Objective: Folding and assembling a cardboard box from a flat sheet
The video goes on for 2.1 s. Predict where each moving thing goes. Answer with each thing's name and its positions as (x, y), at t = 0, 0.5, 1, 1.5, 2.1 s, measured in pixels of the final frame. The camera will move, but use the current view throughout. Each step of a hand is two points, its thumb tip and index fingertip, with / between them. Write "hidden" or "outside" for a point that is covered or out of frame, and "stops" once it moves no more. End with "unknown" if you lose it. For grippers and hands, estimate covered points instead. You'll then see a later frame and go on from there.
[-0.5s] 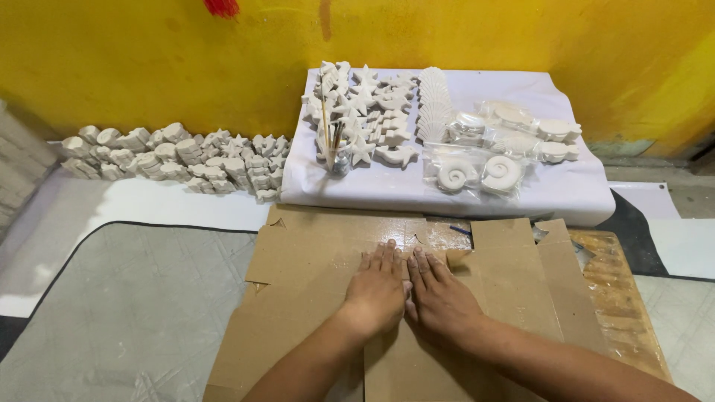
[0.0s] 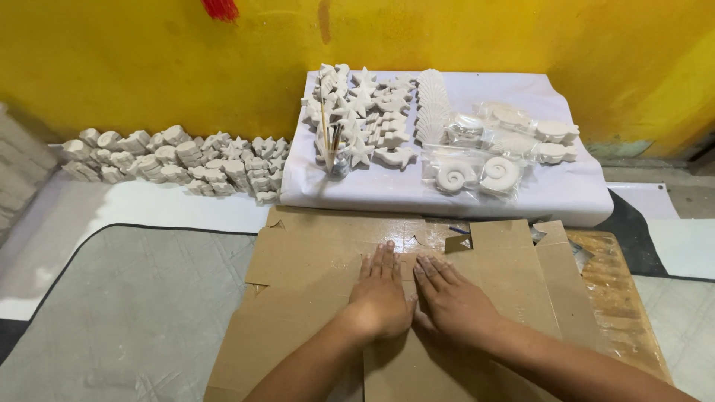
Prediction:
flattened brown cardboard box: (480, 319) (480, 321) (479, 321) (477, 320) (450, 314)
left hand: (416, 294)/(398, 255) (415, 294)/(396, 256) (415, 294)/(397, 257) (416, 287)/(409, 251) (374, 244)/(386, 242)
right hand: (411, 311)/(416, 268) (462, 274)/(454, 256) (461, 292)/(452, 260) (473, 290)/(456, 260) (484, 267)/(485, 218)

